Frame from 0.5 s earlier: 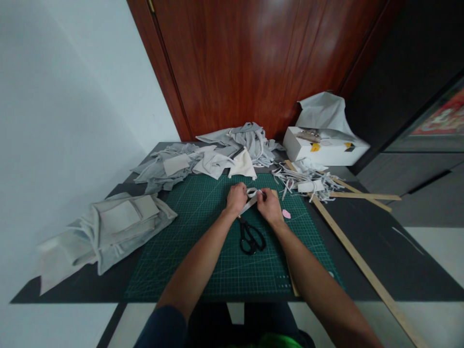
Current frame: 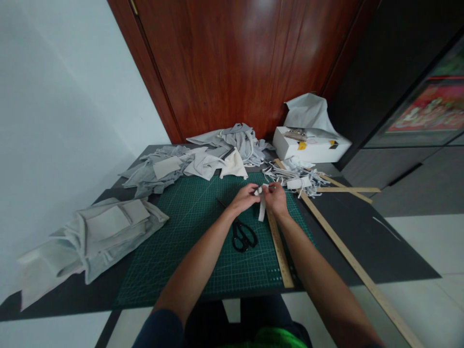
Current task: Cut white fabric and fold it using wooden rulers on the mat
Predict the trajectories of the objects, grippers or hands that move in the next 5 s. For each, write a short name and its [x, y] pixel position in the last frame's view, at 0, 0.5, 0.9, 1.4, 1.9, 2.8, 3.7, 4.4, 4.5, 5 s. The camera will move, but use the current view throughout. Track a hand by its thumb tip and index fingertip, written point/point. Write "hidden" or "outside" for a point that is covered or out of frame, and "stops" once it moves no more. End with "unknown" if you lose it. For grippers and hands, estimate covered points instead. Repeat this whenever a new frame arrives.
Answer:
long white fabric strip: [262, 205] [278, 201] [300, 173] hidden hidden hidden hidden hidden hidden hidden
short white fabric strip: [260, 189] [276, 184] hidden hidden hidden hidden hidden hidden hidden hidden
black scissors: [240, 230] [240, 230] [240, 230] [240, 230] [240, 230] [256, 215] [256, 190] [260, 204] stops
white fabric square: [202, 164] [202, 164] [202, 164] [202, 164] [202, 164] [202, 164] [203, 166] [208, 195] [210, 197] [219, 199]
left hand: [260, 199]/[261, 188] [274, 187]/[277, 188] [275, 187]/[279, 182] [251, 189]/[257, 184] [245, 217]/[252, 210] [262, 214]/[263, 215] [205, 181]/[204, 174] [230, 217]/[237, 210] [227, 214]/[232, 207] [197, 202]/[194, 199]
right hand: [263, 186]/[266, 186] [276, 186]/[277, 185] [295, 178]/[301, 169] [264, 196]/[259, 194] [259, 218]/[253, 211] [269, 209]/[261, 206] [253, 200]/[250, 190] [229, 201]/[231, 201] [233, 204]/[236, 197] [240, 199]/[243, 197]

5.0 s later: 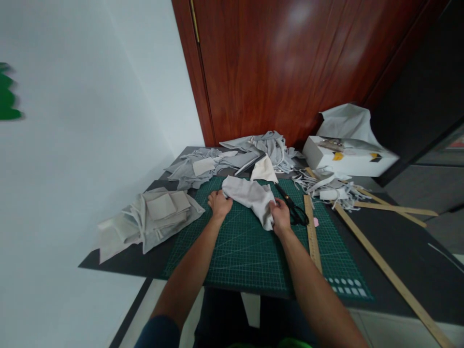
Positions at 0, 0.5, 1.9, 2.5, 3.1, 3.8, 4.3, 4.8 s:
black scissors: [292, 206] [292, 206] [292, 206] [292, 206] [291, 205] [288, 198] [262, 181] [265, 180]
white fabric square: [251, 197] [252, 200] [249, 216] [249, 219] stops
left hand: [228, 198]/[225, 195] [221, 187]/[219, 188] [223, 218]/[227, 207] [251, 239]/[248, 220] [261, 239]/[258, 221] [265, 242]/[259, 224] [268, 242]/[263, 217] [269, 234]/[264, 211]
right hand: [270, 200]/[272, 199] [276, 196]/[276, 201] [281, 220]/[276, 207] [264, 228]/[261, 219] [289, 209]/[287, 204] [289, 200]/[291, 198] [267, 184]/[263, 182] [272, 182]/[268, 178]

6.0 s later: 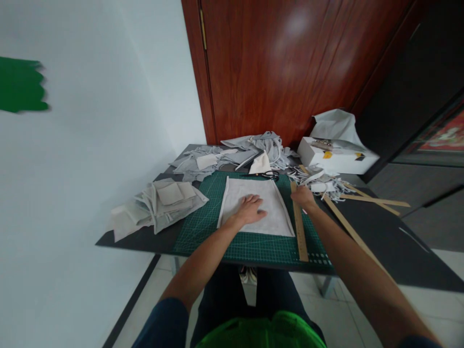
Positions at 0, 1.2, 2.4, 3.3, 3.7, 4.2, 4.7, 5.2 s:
wooden ruler: [298, 218] [245, 213] [230, 211] [224, 212] stops
left hand: [264, 212]/[263, 202] [233, 201]/[233, 195] [234, 206]/[237, 197] [224, 209]/[229, 196] stops
right hand: [293, 196]/[293, 194] [261, 197]/[259, 194] [265, 198]/[262, 194] stops

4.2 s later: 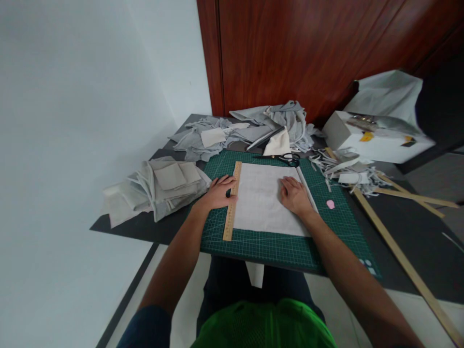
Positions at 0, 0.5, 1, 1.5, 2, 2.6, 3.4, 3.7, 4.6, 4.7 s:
wooden ruler: [406, 195] [406, 195] [406, 195] [406, 195] [406, 195] [406, 195] [406, 195] [406, 190] [399, 185] [396, 185]
left hand: [234, 198]/[238, 182] [233, 200]/[238, 184] [235, 199]/[238, 183] [234, 198]/[238, 183] [235, 197]/[239, 183] [235, 192]/[239, 184] [290, 183]/[290, 180] [351, 185]/[347, 189] [378, 179]/[376, 183] [381, 178]/[380, 184]
right hand: [283, 188]/[278, 181] [282, 189]/[278, 180] [282, 189]/[278, 181] [282, 189]/[278, 180] [283, 189]/[278, 181] [282, 188]/[278, 180] [330, 185]/[322, 183] [362, 190]/[354, 190] [377, 197]/[369, 194] [376, 196]/[369, 194]

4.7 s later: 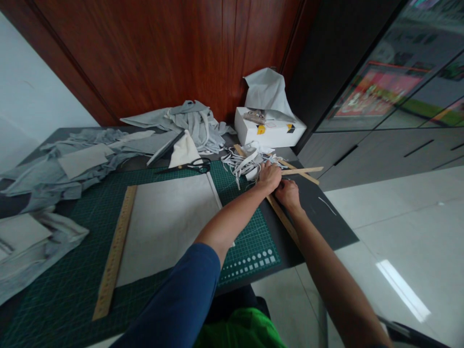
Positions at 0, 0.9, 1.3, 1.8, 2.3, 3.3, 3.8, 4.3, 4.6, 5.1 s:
wooden ruler: [118, 244] [118, 244] [118, 244] [118, 244] [118, 244] [118, 244] [118, 244] [118, 244] [114, 254] [119, 256]
wooden ruler: [291, 172] [252, 135] [174, 192] [181, 208] [181, 208] [183, 196] [185, 189] [180, 192] stops
left hand: [277, 171]/[280, 175] [236, 191]/[239, 194] [161, 210]/[170, 209] [114, 214]/[129, 201] [137, 220]/[149, 211] [155, 201]/[166, 193] [157, 196]/[167, 188] [155, 199]/[162, 189] [130, 204]/[136, 191] [128, 212]/[132, 200]
right hand: [279, 186]/[277, 185] [239, 169]/[240, 166] [192, 204]/[192, 191] [195, 208]/[190, 204] [194, 207]/[190, 204] [223, 187]/[213, 186] [227, 185]/[219, 180] unknown

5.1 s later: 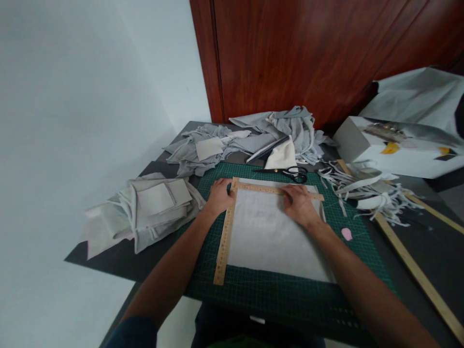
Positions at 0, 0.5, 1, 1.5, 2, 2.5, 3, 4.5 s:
wooden ruler: [276, 191] [275, 191] [276, 189] [272, 186] [274, 186] [274, 188] [274, 185] [273, 181]

